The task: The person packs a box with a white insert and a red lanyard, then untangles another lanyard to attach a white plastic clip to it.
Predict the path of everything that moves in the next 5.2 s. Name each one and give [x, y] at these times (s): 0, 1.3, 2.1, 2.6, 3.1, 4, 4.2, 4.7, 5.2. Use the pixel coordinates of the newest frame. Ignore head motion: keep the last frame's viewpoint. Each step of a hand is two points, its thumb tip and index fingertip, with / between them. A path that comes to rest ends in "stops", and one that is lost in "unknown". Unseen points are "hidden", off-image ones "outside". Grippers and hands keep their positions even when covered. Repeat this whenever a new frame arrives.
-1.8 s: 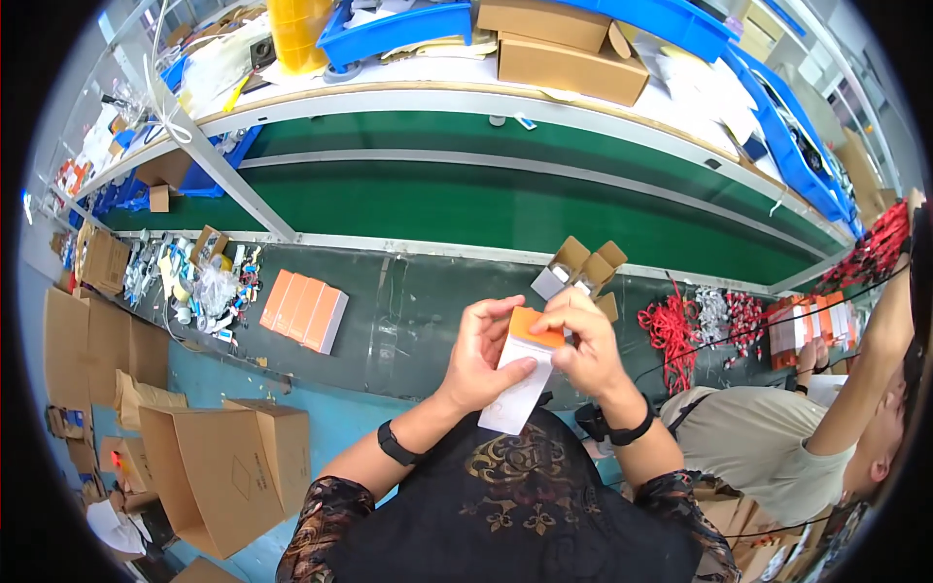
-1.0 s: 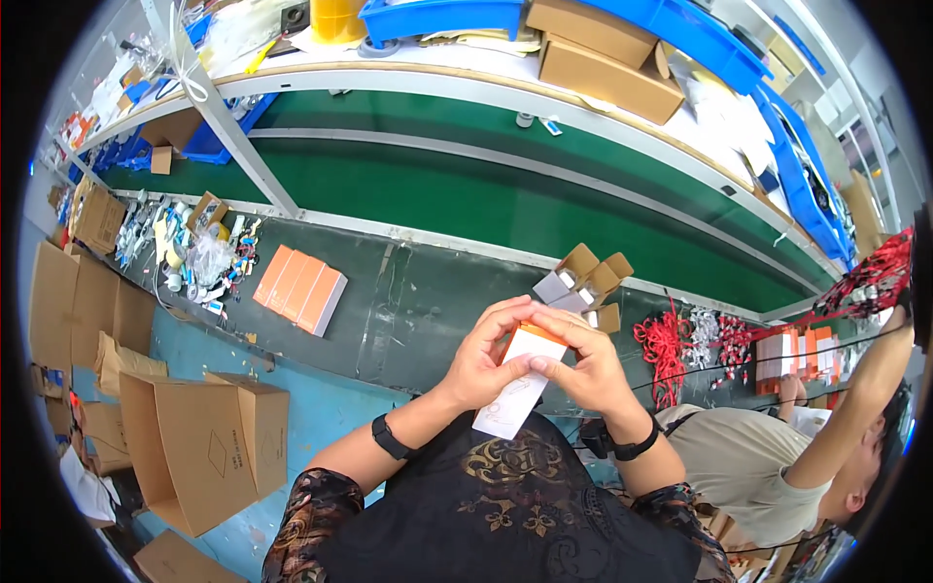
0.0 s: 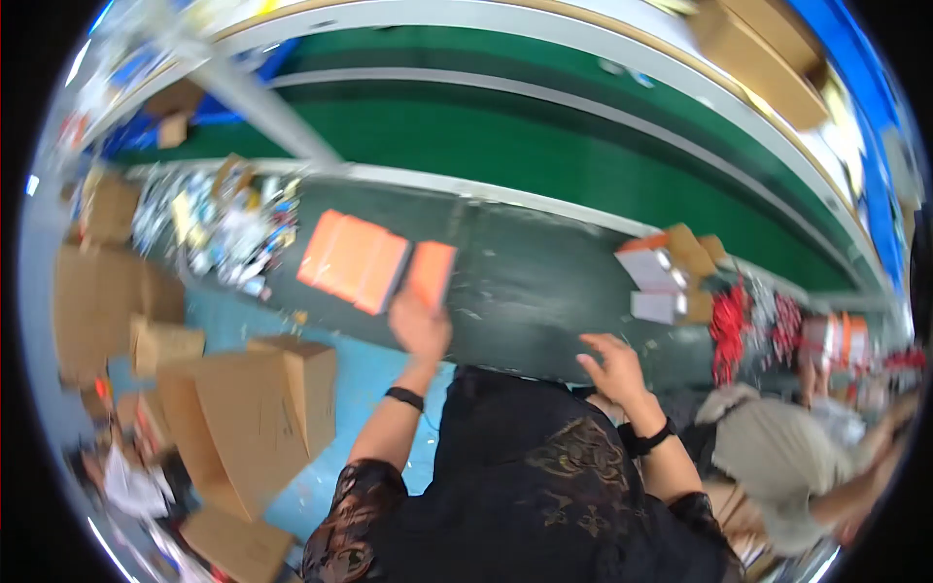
orange and white box: [427, 277] [407, 291] stops
tangled bunch of red lanyards: hidden hidden hidden hidden hidden [734, 304] [758, 310] [782, 364] [759, 379]
left hand: [433, 308]/[409, 285] [521, 298]/[522, 276] [495, 334]/[490, 312] [499, 355]/[491, 334] [498, 346]/[492, 329] [504, 344]/[497, 327] [602, 322]/[606, 298] [772, 336]/[771, 337] [833, 428]/[814, 408]
right hand: [583, 359]/[585, 336] [613, 387]/[615, 376] [602, 388]/[607, 375] [617, 313]/[649, 301] [615, 324]/[626, 298] [728, 299]/[728, 297] [759, 304]/[758, 298] [775, 356]/[784, 333] [704, 347]/[712, 329]

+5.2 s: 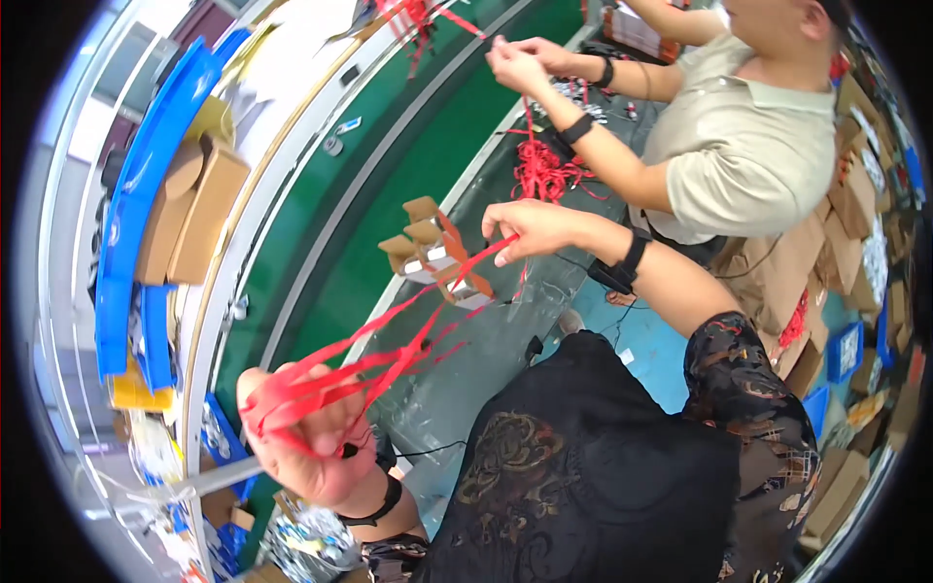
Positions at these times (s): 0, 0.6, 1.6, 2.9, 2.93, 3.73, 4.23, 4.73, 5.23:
tangled bunch of red lanyards: [364, 357] [379, 491] [404, 423] [430, 402] stops
red lanyard: hidden hidden [435, 374] [457, 341] [457, 342] [314, 417] [386, 369] [325, 381] [367, 354]
left hand: [262, 425]/[275, 414] outside [342, 457]/[341, 451] [453, 348]/[447, 346] [454, 347]/[449, 346] [171, 444]/[171, 428] [369, 374]/[380, 369] [396, 379]/[418, 371] [347, 349]/[370, 350]
right hand: [500, 258]/[490, 237] [472, 341]/[469, 332] [464, 359]/[464, 355] [465, 342]/[462, 345] [464, 346]/[460, 348] [412, 409]/[398, 397] [366, 380]/[381, 391] [325, 400]/[326, 402] [501, 359]/[500, 359]

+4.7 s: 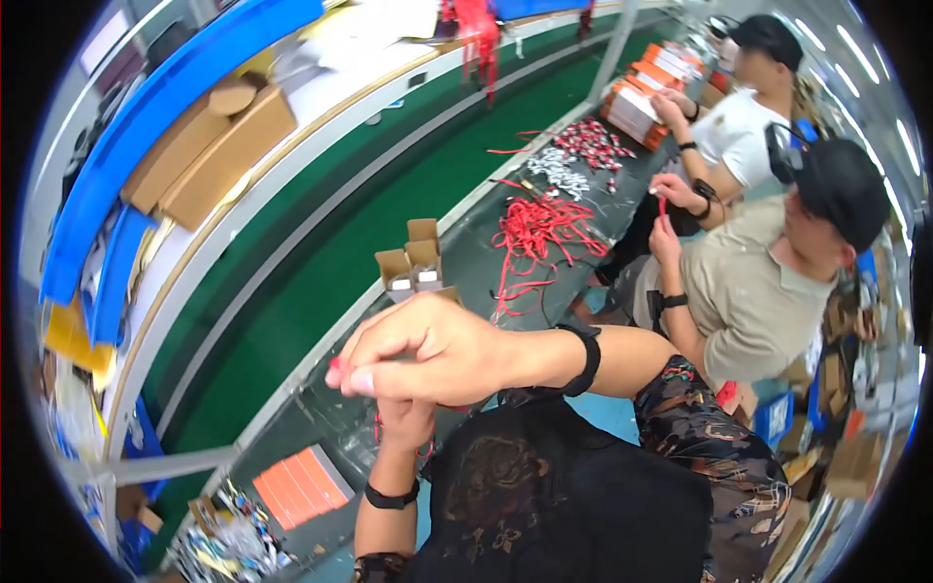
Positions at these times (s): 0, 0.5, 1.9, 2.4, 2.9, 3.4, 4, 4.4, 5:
orange and white box: [448, 296] [448, 296] [448, 296] [448, 296] [448, 296] [448, 296] [448, 296] [448, 296] [438, 328]
red lanyard: [340, 367] [363, 352] [434, 369] [414, 361] [409, 371] [395, 376] [432, 379] [478, 328] [453, 319]
white plastic clip: hidden hidden [530, 212] [423, 342] [394, 348] [378, 359] [435, 342] [466, 333] hidden
left hand: [406, 379]/[424, 375] [339, 344]/[368, 348] [441, 360]/[438, 385] [396, 350]/[410, 350] [403, 385]/[408, 382] [399, 391]/[406, 389] [430, 389]/[418, 374] [460, 370]/[422, 345] [456, 340]/[425, 327]
right hand: [368, 380]/[362, 385] [485, 380]/[482, 381] [538, 218]/[535, 218] [428, 341]/[424, 336] [408, 351]/[405, 347] [394, 369]/[395, 368] [433, 380]/[414, 360] [477, 329]/[470, 332] [461, 317]/[454, 311]

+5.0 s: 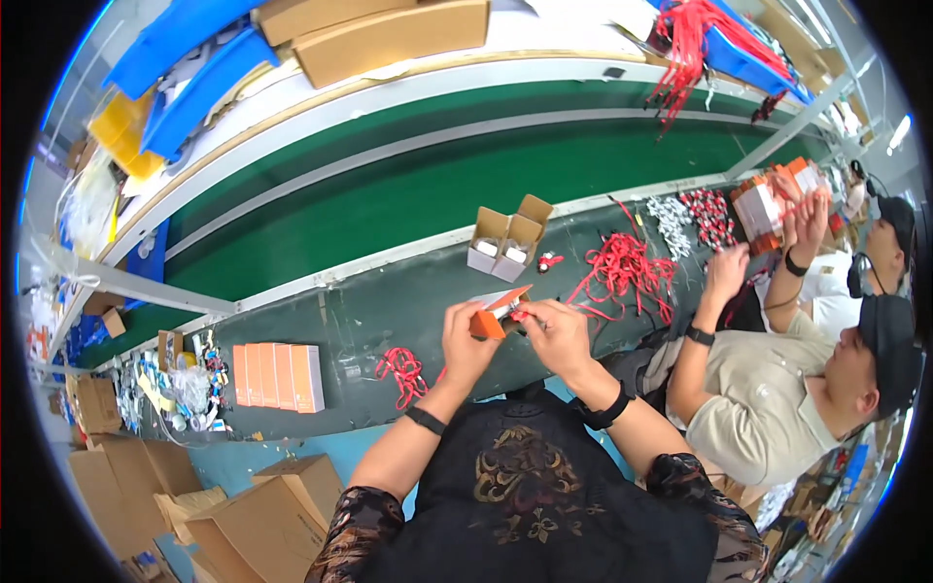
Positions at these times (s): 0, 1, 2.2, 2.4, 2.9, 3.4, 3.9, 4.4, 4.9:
orange and white box: [494, 312] [432, 331] [452, 403] [453, 401] [448, 392] [436, 378] [324, 372] stops
red lanyard: [518, 315] [444, 328] hidden hidden hidden hidden hidden hidden hidden
red lanyard: hidden hidden hidden hidden hidden hidden [441, 371] [448, 373] [464, 351]
left hand: [503, 332]/[483, 305] [450, 345]/[414, 318] [467, 382]/[437, 328] [465, 379]/[435, 323] [463, 368]/[433, 315] [459, 403]/[436, 353] [342, 391]/[308, 380] [422, 402]/[418, 389] [429, 370]/[433, 368]
right hand: [525, 317]/[522, 307] [476, 364]/[466, 332] [475, 362]/[445, 337] [470, 353]/[447, 329] [460, 342]/[443, 322] [448, 338]/[429, 310] [514, 379]/[512, 361] [479, 359]/[477, 347] [506, 351]/[518, 348]

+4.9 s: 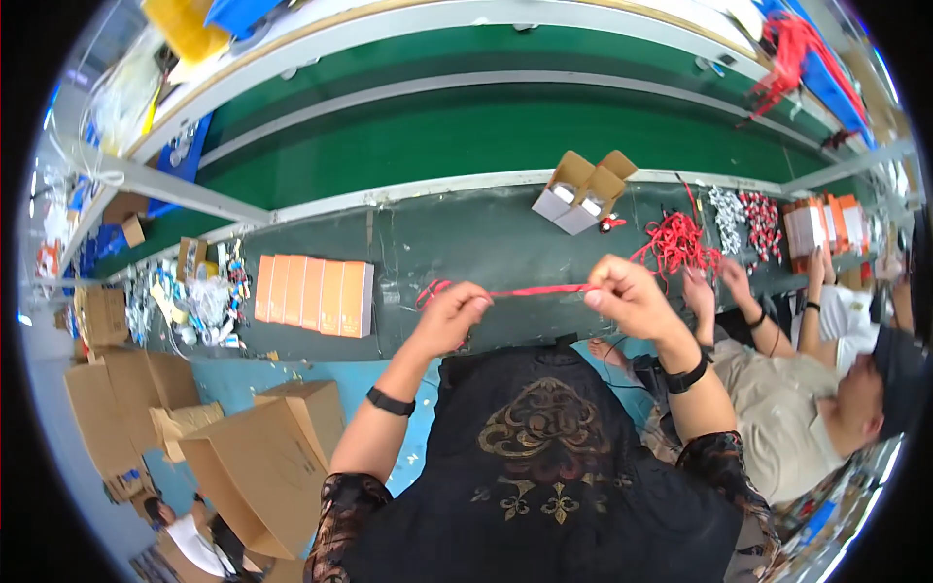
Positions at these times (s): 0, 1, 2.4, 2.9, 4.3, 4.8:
red lanyard: [536, 291] [568, 254] [540, 303] [519, 301] [520, 266] [504, 276]
white plastic clip: hidden hidden hidden [697, 206] [495, 264] [486, 256]
left hand: [486, 306]/[489, 304] [434, 192]/[440, 175] [518, 310]/[504, 320] [494, 310]/[487, 325] [500, 277]/[514, 292] [501, 303]/[515, 304]
right hand: [582, 299]/[593, 299] [574, 302]/[557, 310] [695, 201]/[695, 197] [706, 214]/[705, 211] [513, 271]/[509, 260] [504, 271]/[504, 265]

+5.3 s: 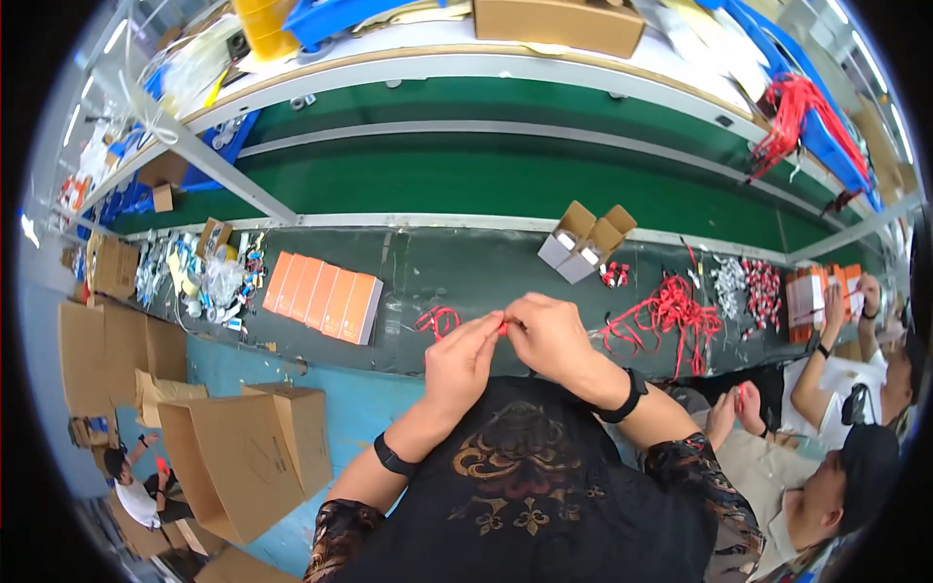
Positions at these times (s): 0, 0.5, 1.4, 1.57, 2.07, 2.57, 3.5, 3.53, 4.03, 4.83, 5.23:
orange and white box: [564, 238] [564, 238] [567, 244] [556, 245] [490, 261] [497, 340] [516, 362] [516, 362] [503, 360] [389, 311] [386, 326]
red lanyard: [504, 328] [519, 313] [593, 239] [578, 235] [494, 259] hidden hidden hidden hidden hidden hidden
white plastic clip: [492, 293] [501, 306] [587, 225] [570, 226] hidden hidden hidden hidden hidden hidden hidden
left hand: [496, 331]/[499, 323] [511, 333]/[519, 334] [572, 270]/[561, 227] [563, 266]/[546, 228] [513, 280]/[474, 243] [494, 298]/[450, 263] [514, 340]/[498, 285] [515, 340]/[497, 284] [492, 333]/[489, 307] [397, 330]/[377, 305] [459, 327]/[462, 309]
right hand: [515, 325]/[510, 318] [526, 316]/[513, 305] [595, 244]/[596, 232] [577, 254]/[573, 240] [509, 291]/[507, 263] [495, 321]/[500, 273] [529, 308]/[513, 287] [529, 309]/[513, 288] [504, 332]/[498, 309] [538, 370]/[545, 349] [559, 416]/[567, 404]

